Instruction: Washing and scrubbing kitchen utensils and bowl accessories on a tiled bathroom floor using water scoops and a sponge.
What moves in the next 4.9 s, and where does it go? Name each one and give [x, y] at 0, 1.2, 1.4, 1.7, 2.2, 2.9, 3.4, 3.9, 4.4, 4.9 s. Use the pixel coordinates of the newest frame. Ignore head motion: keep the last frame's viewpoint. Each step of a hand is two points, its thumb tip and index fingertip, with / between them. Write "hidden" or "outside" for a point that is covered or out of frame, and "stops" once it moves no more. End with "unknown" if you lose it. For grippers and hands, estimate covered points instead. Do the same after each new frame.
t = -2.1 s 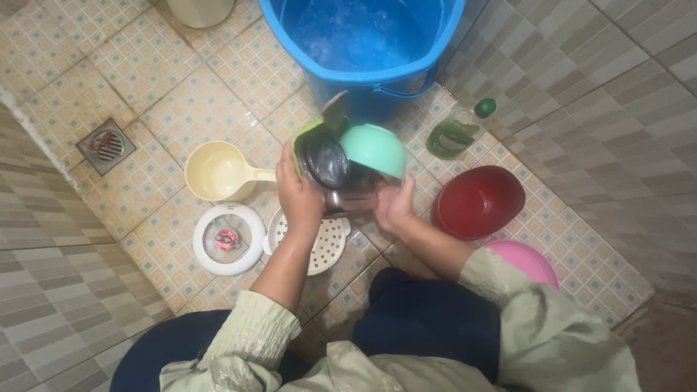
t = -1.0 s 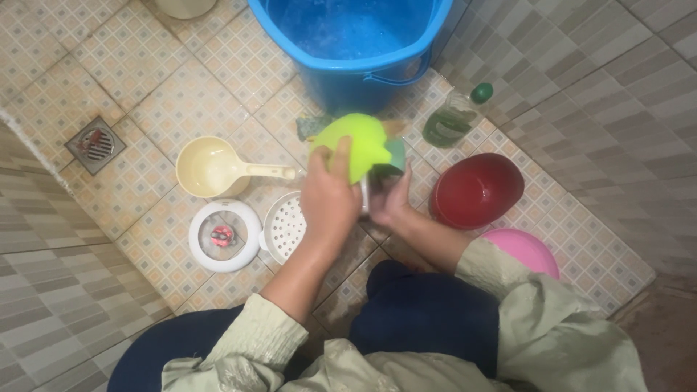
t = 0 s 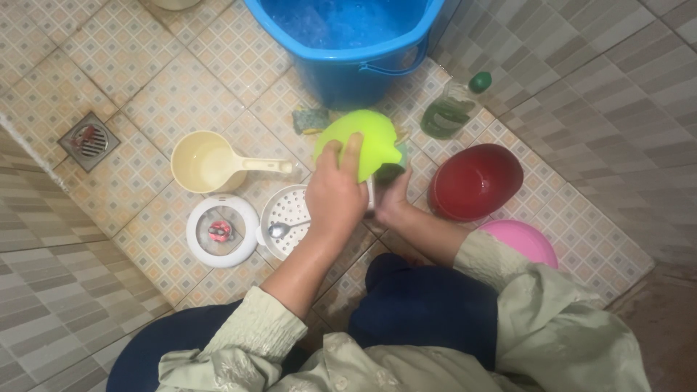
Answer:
stack of green bowls and metal containers: [363, 154] [547, 271] [529, 266] [495, 194] stops
metal spoon: [290, 226] [290, 226] [290, 226] [290, 226] [321, 210] [415, 181] [515, 224] hidden hidden hidden
white-rimmed lid with pink knob: [222, 231] [222, 231] [222, 231] [222, 231] [222, 231] [222, 231] [221, 227] [204, 227] [217, 230] [200, 220]
cream water scoop: [204, 162] [204, 162] [204, 162] [204, 162] [204, 162] [204, 162] [204, 162] [204, 162] [215, 156] [169, 172]
left hand: [356, 177]/[357, 134] [509, 254]/[498, 241] [498, 251]/[489, 243] [476, 258]/[473, 255] [316, 208]/[316, 205] [320, 203]/[326, 181] [212, 232]/[211, 218] [199, 225]/[195, 222] [177, 246]/[189, 236] [159, 237]/[168, 225]
right hand: [410, 154]/[365, 149] [615, 286]/[575, 278] [590, 284]/[555, 285] [540, 284]/[522, 280] [472, 236]/[471, 234] [426, 200]/[426, 201] [509, 235]/[504, 237] [487, 204]/[495, 208] [232, 163]/[243, 139] [176, 208]/[188, 192]

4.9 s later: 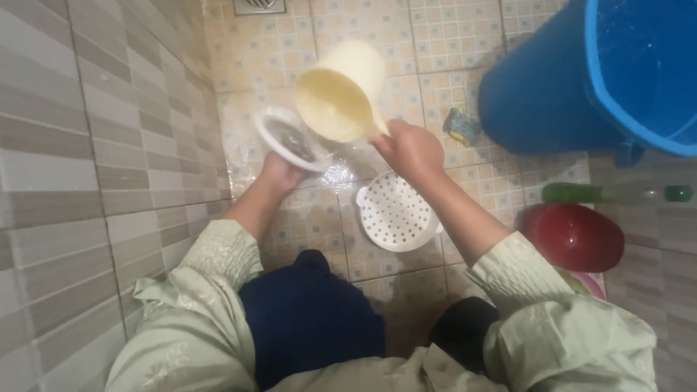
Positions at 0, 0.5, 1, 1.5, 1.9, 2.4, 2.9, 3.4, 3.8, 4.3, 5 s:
white-rimmed lid with pink knob: [292, 139] [309, 146] [296, 160] [303, 167] [302, 164] [320, 139] [374, 199] [392, 224] [387, 227] [496, 266] [576, 263]
white perforated steamer tray: [399, 211] [399, 211] [399, 211] [399, 211] [399, 211] [399, 211] [399, 211] [399, 211] [393, 228] [566, 255] [631, 283]
cream water scoop: [340, 93] [326, 51] [356, 84] [324, 110] [341, 113] [675, 56] [585, 103] [582, 87] [579, 74] [576, 59] [576, 59]
left hand: [292, 138]/[302, 133] [292, 127]/[294, 129] [305, 155]/[299, 154] [311, 169]/[320, 164] [309, 164]/[311, 157] [326, 134]/[335, 137] [377, 179]/[378, 183] [386, 212]/[393, 202] [372, 221]/[370, 188] [485, 243]/[513, 213] [497, 243]/[501, 237]
right hand: [370, 141]/[386, 136] [361, 115]/[384, 113] [378, 141]/[399, 141] [351, 167]/[369, 167] [383, 167]/[389, 166] [671, 112]/[687, 115] [620, 113]/[630, 112] [422, 237]/[439, 221] [419, 233]/[434, 226] [564, 299]/[599, 269] [641, 300]/[620, 294]

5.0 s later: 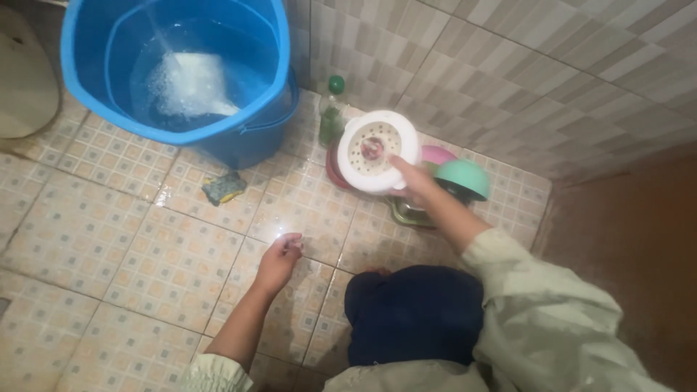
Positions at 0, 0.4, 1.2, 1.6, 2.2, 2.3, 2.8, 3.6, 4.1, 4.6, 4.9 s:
white-rimmed lid with pink knob: [377, 151] [380, 140] [488, 98] [476, 86] [439, 109] [441, 109] [439, 131] [335, 157] [326, 190] stops
white perforated steamer tray: [379, 154] [381, 143] [490, 99] [485, 80] [440, 93] [442, 92] [441, 118] [335, 160] [321, 191] stops
red bowl: [335, 167] [335, 167] [318, 169] [318, 178] [327, 205] [331, 202] [333, 198] hidden hidden hidden hidden
left hand: [297, 248]/[299, 236] [310, 231]/[313, 234] [290, 216]/[296, 205] [282, 220]/[285, 213] [297, 229]/[292, 229] [306, 227]/[303, 231] [309, 224]/[307, 229] [319, 207]/[327, 204] [303, 228]/[302, 224] outside outside
right hand: [392, 156]/[392, 158] [407, 147]/[401, 151] [502, 148]/[518, 135] [482, 119]/[504, 107] [453, 128]/[460, 90] [454, 127]/[460, 92] [454, 159]/[456, 134] [366, 179]/[365, 178] [361, 188]/[376, 183] [332, 230]/[323, 219] [340, 220]/[327, 212]

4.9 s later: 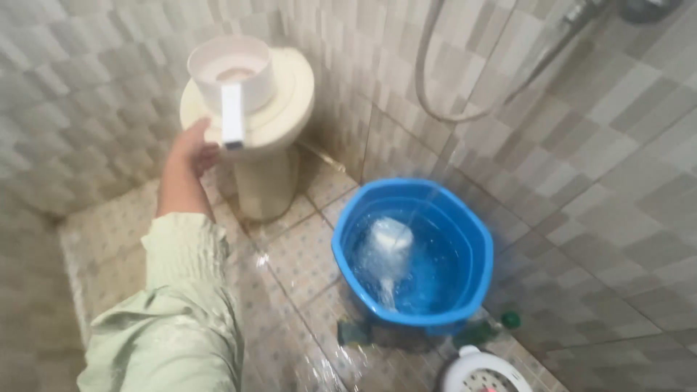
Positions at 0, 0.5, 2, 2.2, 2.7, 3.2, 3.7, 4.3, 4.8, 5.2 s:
pale pink pot with white handle: [231, 74] [247, 131] [302, 269] [316, 282] [320, 291] [317, 289] [317, 296] [315, 288] [320, 298] [314, 290]
left hand: [205, 122]/[211, 135] [282, 189]/[281, 188] [298, 342]/[295, 321] [296, 354]/[299, 333] [297, 362]/[303, 344] stops
right hand: [458, 376]/[446, 361] [371, 279]/[354, 275] [334, 273]/[332, 246] [305, 293]/[298, 273] [307, 306]/[306, 292] [301, 306]/[293, 292] [307, 309]/[307, 297] [300, 306]/[297, 295] [308, 304]/[306, 301] [315, 304]/[307, 302]

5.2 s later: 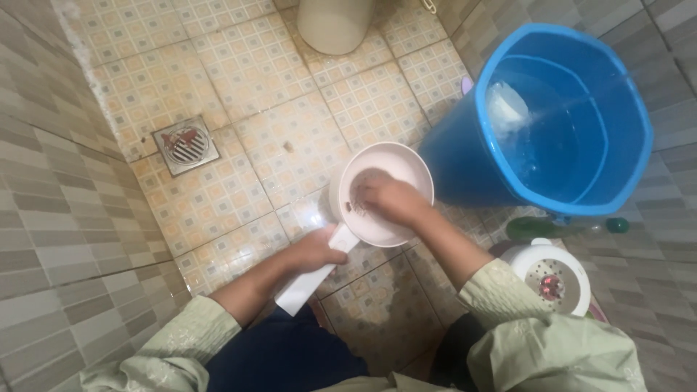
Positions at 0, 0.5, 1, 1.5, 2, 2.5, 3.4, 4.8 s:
pale pink pot with white handle: [383, 194] [379, 188] [383, 190] [389, 198] [371, 183] [371, 181] [369, 178] [318, 139]
green and yellow sponge: [419, 206] [419, 206] [419, 206] [419, 206] [419, 206] [419, 206] [419, 206] [397, 200]
left hand: [347, 260]/[351, 240] [347, 258]/[350, 238] [350, 259]/[348, 242] [353, 261]/[356, 242] [340, 252]/[343, 231] [337, 247]/[339, 223] [340, 249]/[341, 228] [293, 213]/[293, 196]
right hand: [370, 203]/[361, 199] [378, 183]/[376, 176] [374, 189]/[375, 184] [366, 203]/[365, 204] [348, 212]/[350, 212] [364, 202]/[365, 198] [371, 198]/[371, 197] [401, 204]/[410, 194]

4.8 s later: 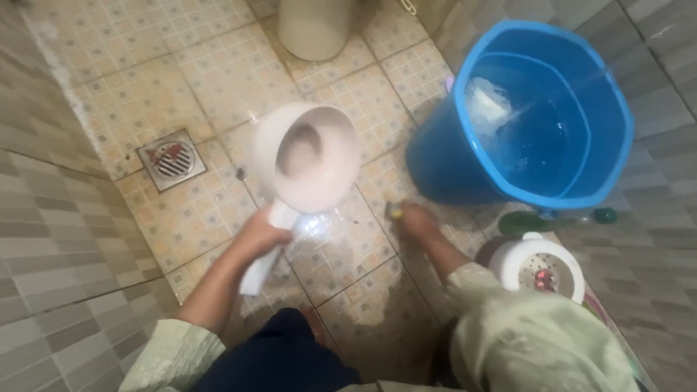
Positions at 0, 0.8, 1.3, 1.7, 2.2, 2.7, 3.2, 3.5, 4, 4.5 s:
pale pink pot with white handle: [308, 157] [400, 208] [399, 272] [403, 273] [411, 273] [408, 266] stops
green and yellow sponge: [394, 211] [374, 181] [358, 303] [376, 264] [373, 284] [373, 258] [381, 251] [373, 300] [365, 282] [375, 251]
left hand: [287, 234]/[286, 216] [355, 303]/[361, 272] [400, 390]/[391, 352] outside/[394, 354] outside/[395, 349] [401, 390]/[392, 356] stops
right hand: [399, 215]/[407, 204] [380, 206]/[379, 176] [369, 293]/[366, 282] [389, 283]/[383, 272] [389, 286]/[382, 273] [388, 283]/[382, 271] [391, 279]/[388, 267] [384, 305]/[385, 301] [379, 286]/[384, 278] [396, 265]/[393, 256]

